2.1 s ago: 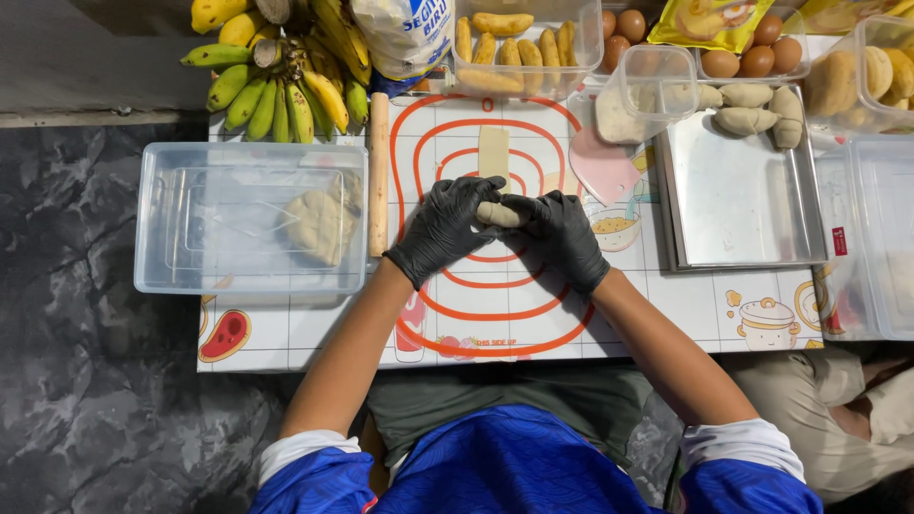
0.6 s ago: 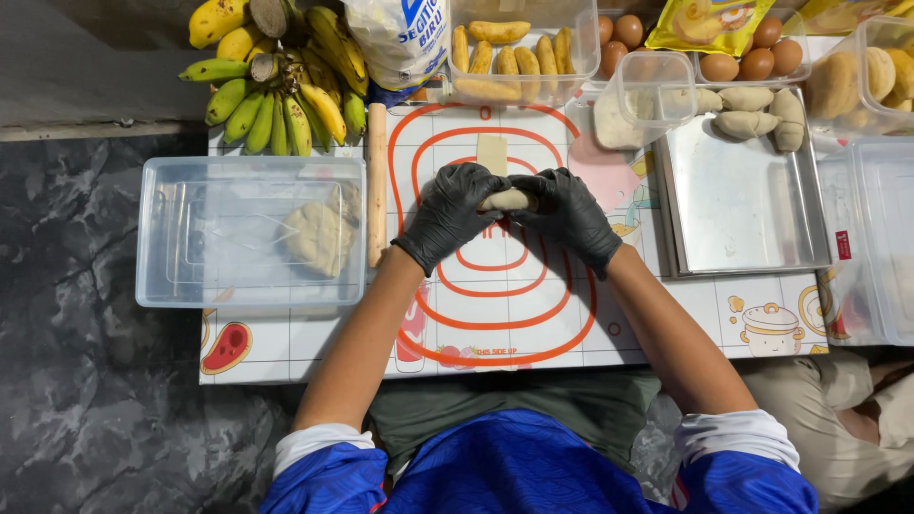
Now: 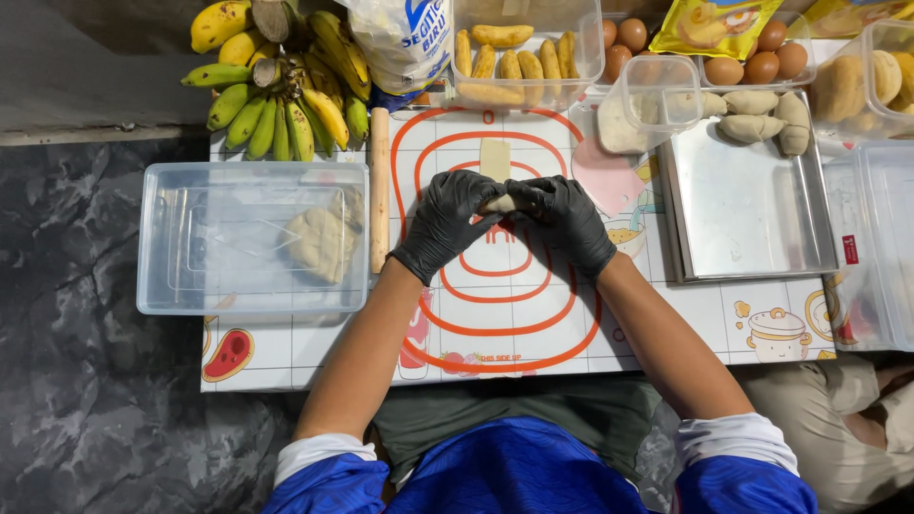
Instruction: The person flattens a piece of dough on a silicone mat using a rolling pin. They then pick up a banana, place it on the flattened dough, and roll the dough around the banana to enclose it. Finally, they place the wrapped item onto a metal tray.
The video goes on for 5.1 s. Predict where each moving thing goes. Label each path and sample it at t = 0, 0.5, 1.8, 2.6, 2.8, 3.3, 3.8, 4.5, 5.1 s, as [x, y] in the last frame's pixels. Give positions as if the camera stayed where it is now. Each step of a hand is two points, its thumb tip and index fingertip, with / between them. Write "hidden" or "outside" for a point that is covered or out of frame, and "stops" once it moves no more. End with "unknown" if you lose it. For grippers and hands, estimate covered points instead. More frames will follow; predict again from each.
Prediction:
dough-wrapped banana: [503, 203] [503, 197] [503, 182] [503, 170] [503, 167] [507, 160] [516, 141] [502, 166] [512, 163]
left hand: [496, 215]/[494, 192] [502, 212]/[500, 183] [496, 202]/[498, 162] [497, 185]/[500, 157] [496, 181]/[498, 156] [502, 176]/[501, 146] [513, 161]/[510, 117] [507, 158]/[507, 139] [508, 162]/[497, 141]
right hand: [508, 219]/[506, 184] [490, 221]/[488, 180] [506, 200]/[504, 167] [506, 192]/[501, 157] [509, 185]/[504, 152] [512, 181]/[510, 152] [510, 160]/[526, 109] [523, 169]/[530, 162] [534, 160]/[544, 133]

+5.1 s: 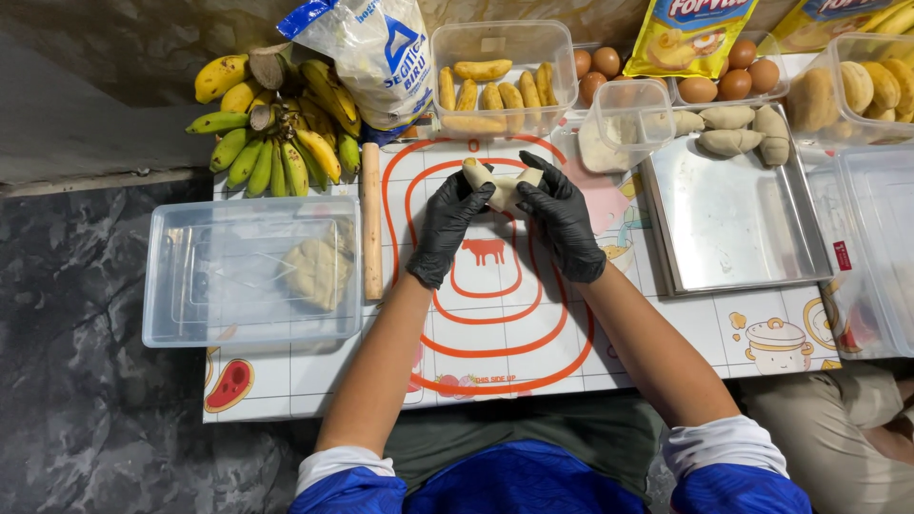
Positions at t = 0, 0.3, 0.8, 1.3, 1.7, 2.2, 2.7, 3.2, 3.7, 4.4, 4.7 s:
left hand: [493, 186]/[483, 167] [484, 185]/[474, 174] [476, 187]/[474, 163] [490, 186]/[482, 161] [476, 179]/[472, 169] [486, 179]/[478, 163] [500, 191]/[497, 173] [497, 190]/[490, 173] [488, 180]/[477, 171] [489, 182]/[471, 182] [489, 183]/[479, 176]
right hand: [514, 183]/[524, 157] [520, 182]/[529, 158] [525, 184]/[529, 164] [504, 193]/[510, 164] [516, 187]/[525, 161] [516, 186]/[522, 163] [517, 185]/[522, 165] [526, 176]/[527, 162] [512, 187]/[524, 179] [522, 185]/[526, 181] [541, 171]/[539, 169]

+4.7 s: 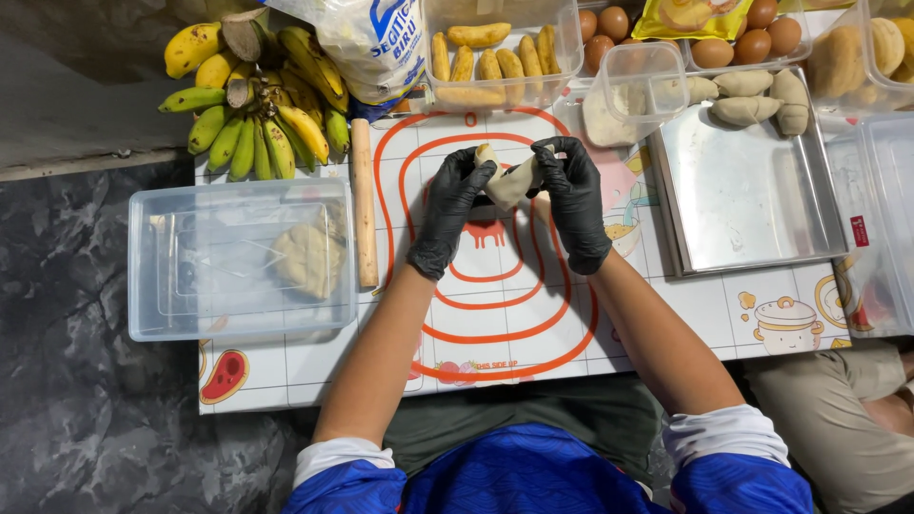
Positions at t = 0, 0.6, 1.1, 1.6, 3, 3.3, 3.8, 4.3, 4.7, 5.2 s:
dough-wrapped banana: [501, 180] [511, 189] [515, 185] [516, 184] [514, 191] [515, 192] [497, 177] [485, 168] [490, 168] [493, 168]
left hand: [488, 162]/[477, 153] [501, 177]/[500, 157] [515, 181]/[506, 151] [515, 180]/[510, 157] [525, 188]/[519, 165] [526, 188]/[518, 166] [496, 169]/[493, 150] [482, 163]/[477, 146] [492, 162]/[486, 141] [501, 169]/[495, 146]
right hand: [543, 148]/[541, 146] [521, 153]/[524, 153] [521, 157]/[531, 156] [522, 155]/[534, 157] [519, 158]/[525, 155] [526, 182]/[522, 156] [530, 162]/[523, 132] [488, 187]/[490, 136] [487, 187]/[499, 136] [486, 178]/[492, 129]

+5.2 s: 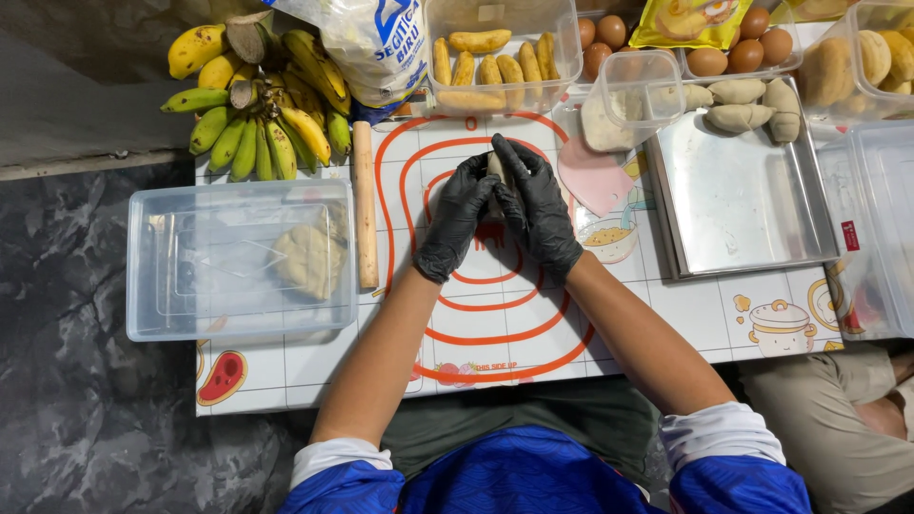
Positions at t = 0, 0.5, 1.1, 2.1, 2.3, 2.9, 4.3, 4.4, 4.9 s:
dough-wrapped banana: [494, 173] [489, 173] [484, 169] [490, 163] [487, 163] [487, 163] [553, 176] [611, 170] [749, 145]
left hand: [501, 173]/[496, 151] [488, 164]/[484, 146] [477, 161]/[478, 147] [485, 159]/[476, 149] [488, 159]/[475, 149] [485, 160]/[473, 144] [496, 162]/[491, 163] [492, 162]/[487, 172] [487, 177]/[490, 181]
right hand: [487, 182]/[494, 134] [486, 187]/[494, 136] [483, 194]/[496, 139] [494, 180]/[513, 149] [494, 179]/[510, 149] [489, 186]/[512, 153] [543, 194]/[561, 158] [598, 187]/[626, 151] [739, 158]/[765, 136]

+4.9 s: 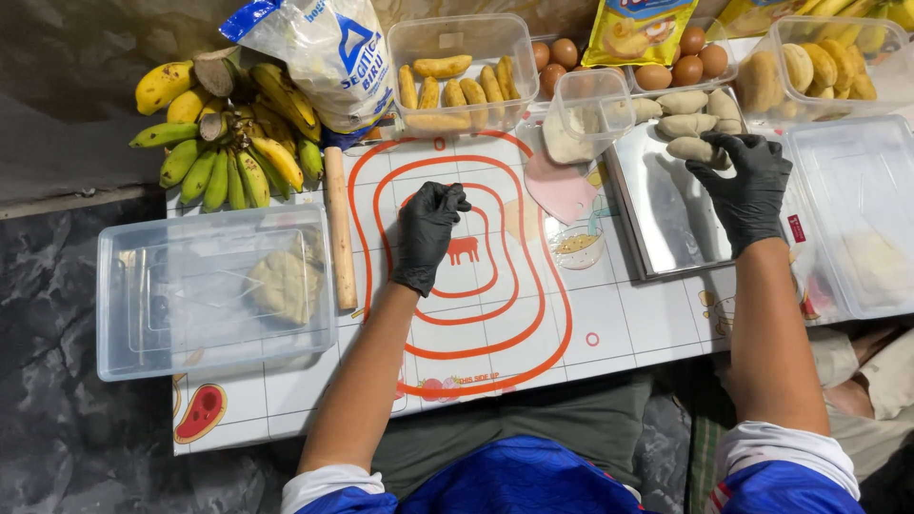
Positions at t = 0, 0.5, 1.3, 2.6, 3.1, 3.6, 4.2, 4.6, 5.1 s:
dough-wrapped banana: [694, 150] [692, 148] [643, 131] stops
wooden rolling pin: [340, 228] [340, 228] [340, 228] [407, 220] [481, 256] [458, 199] [467, 144] stops
left hand: [456, 192]/[459, 197] [447, 190]/[450, 185] [456, 186]/[451, 194] [429, 232]/[384, 207] [494, 260]/[483, 252] [403, 185]/[390, 197] [408, 179]/[384, 161] [412, 169]/[389, 154] [472, 254]/[465, 215]
right hand: [688, 163]/[709, 141] [688, 162]/[710, 139] [650, 151]/[657, 120] [556, 220]/[560, 181] [493, 258]/[491, 231] [515, 203]/[504, 180] [538, 178]/[532, 165] [516, 176]/[513, 144] [517, 241]/[506, 202]

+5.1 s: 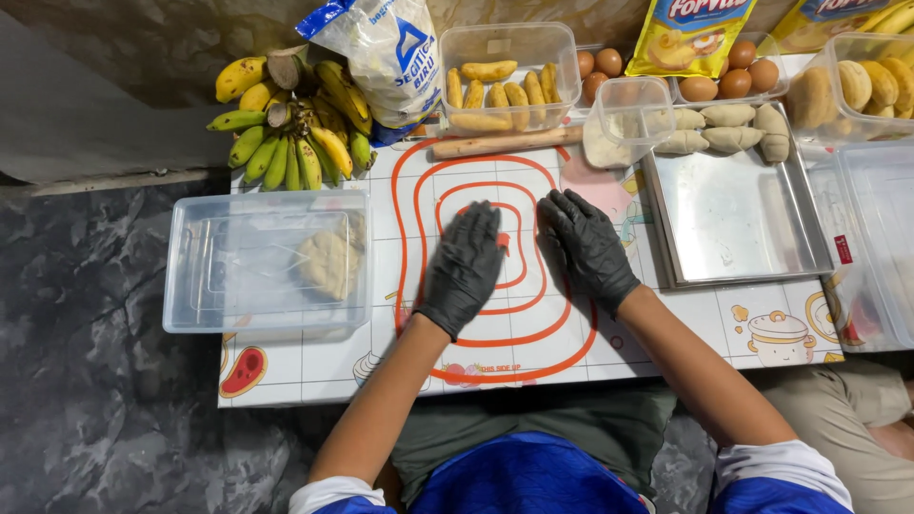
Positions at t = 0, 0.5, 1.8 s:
left hand: [502, 250]/[499, 212] [495, 245]/[469, 202] [491, 302]/[476, 257]
right hand: [547, 241]/[539, 202] [548, 245]/[552, 203] [504, 299]/[516, 249]

